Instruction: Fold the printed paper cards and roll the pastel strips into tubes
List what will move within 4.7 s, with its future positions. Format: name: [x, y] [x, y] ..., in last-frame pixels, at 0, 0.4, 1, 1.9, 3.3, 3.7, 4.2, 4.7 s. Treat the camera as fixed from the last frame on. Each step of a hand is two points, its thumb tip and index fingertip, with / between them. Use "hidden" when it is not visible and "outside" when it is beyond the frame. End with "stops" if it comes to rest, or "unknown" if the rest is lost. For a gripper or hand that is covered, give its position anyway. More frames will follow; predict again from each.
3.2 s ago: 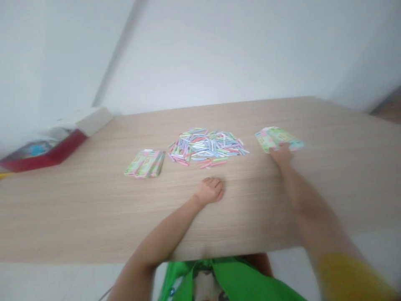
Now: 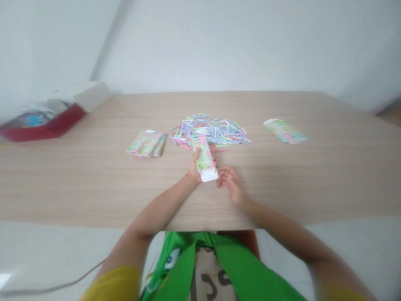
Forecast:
pastel green and pink printed paper box: [204, 159] [211, 164] [228, 171] [231, 166] [236, 166] [233, 164] [236, 164] [238, 164]
left hand: [199, 148]/[217, 147] [207, 150]/[229, 164] [224, 166]/[238, 178] [223, 165]/[231, 166] [231, 178]/[232, 169] [226, 171]/[226, 168] [232, 172]/[233, 169] [232, 182]/[237, 164]

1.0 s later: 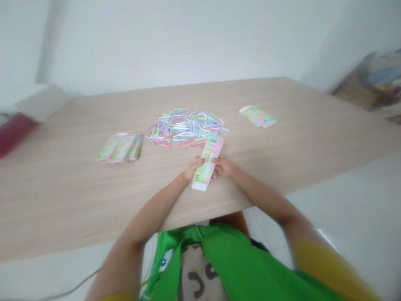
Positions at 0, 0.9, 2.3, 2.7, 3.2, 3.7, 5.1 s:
pastel green and pink printed paper box: [207, 162] [210, 157] [215, 156] [212, 154] [215, 153] [217, 154] [215, 146]
left hand: [201, 158]/[218, 167] [202, 157]/[210, 156] [211, 168]/[212, 159] [206, 162]/[207, 159] [210, 162]/[213, 159] [211, 172]/[215, 153] [205, 167]/[209, 158]
right hand: [209, 157]/[203, 159] [214, 144]/[210, 144] [220, 136]/[215, 144] [216, 142]/[215, 149] [217, 139]/[217, 148] [218, 137]/[215, 145] [220, 143]/[214, 136]

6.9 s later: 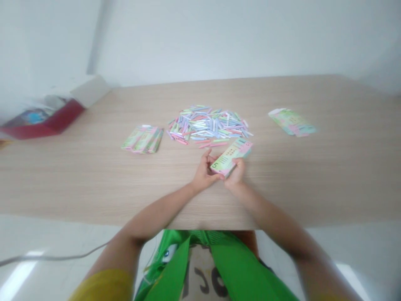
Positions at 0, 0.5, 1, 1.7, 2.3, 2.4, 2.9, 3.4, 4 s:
pastel green and pink printed paper box: [231, 156] [214, 140] [134, 130] [134, 136] stops
pastel green and pink printed paper box: hidden hidden hidden [293, 120] [293, 120] [293, 120] [290, 117] [281, 128] [216, 174]
left hand: [224, 179]/[211, 148] [206, 159]/[198, 138] [135, 135]/[127, 131] [132, 143]/[133, 140] [209, 180]/[209, 183] [209, 179]/[209, 183] [209, 174]/[208, 177] [206, 169]/[207, 170] [223, 193]/[236, 165]
right hand: [232, 158]/[226, 155] [222, 161]/[220, 157] [221, 164]/[220, 158] [224, 160]/[225, 154] [297, 134]/[314, 126] [298, 130]/[318, 123] [285, 129]/[302, 122] [292, 134]/[292, 138] [236, 174]/[229, 180]

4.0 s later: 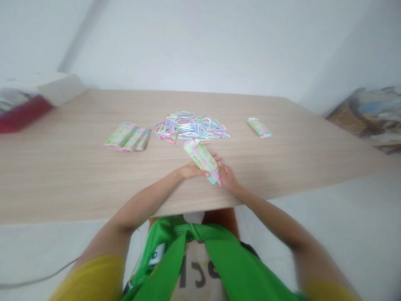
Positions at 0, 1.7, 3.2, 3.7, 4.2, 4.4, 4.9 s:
pastel green and pink printed paper box: [203, 161] [206, 157] [196, 161] [178, 146] [183, 150] [185, 152] [185, 155]
left hand: [209, 176]/[218, 155] [204, 172]/[199, 146] [192, 169]/[201, 169] [182, 144]/[188, 142] unknown
right hand: [218, 163]/[213, 170] [208, 147]/[203, 146] unknown

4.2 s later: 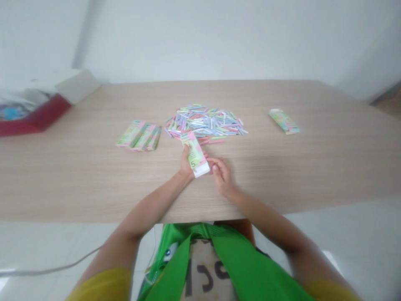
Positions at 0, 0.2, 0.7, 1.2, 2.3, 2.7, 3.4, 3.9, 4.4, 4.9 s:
pastel green and pink printed paper box: [196, 153] [198, 155] [197, 157] [197, 158] [183, 152] [183, 176] [187, 176] [203, 172] [218, 162] [209, 173]
right hand: [212, 167]/[210, 162] [208, 166]/[214, 162] [206, 164]/[216, 165] [200, 176]/[213, 167] [213, 157]/[203, 165] [208, 161]/[200, 163] [213, 159]/[208, 160] [221, 154]/[218, 158] [234, 147]/[231, 146] [229, 151]/[224, 149]

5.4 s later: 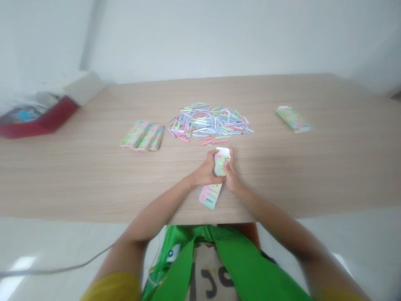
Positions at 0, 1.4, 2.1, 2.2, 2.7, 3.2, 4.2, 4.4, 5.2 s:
pastel green and pink printed paper box: [216, 177] [214, 178] [210, 180] [210, 180] [205, 179] [205, 179] [209, 152] [177, 123] [134, 131]
left hand: [224, 179]/[219, 151] [220, 182]/[220, 156] [217, 183]/[216, 147] [216, 183]/[216, 147] [213, 183]/[212, 146] [217, 174]/[210, 141] [215, 158]/[214, 150] [178, 128]/[177, 124] [142, 126]/[117, 128]
right hand: [225, 161]/[225, 149] [243, 152]/[233, 148] [225, 156]/[218, 154] [225, 156]/[218, 153] [218, 160]/[211, 153] [219, 161]/[216, 160] [225, 162]/[226, 156] [223, 167]/[222, 160] unknown

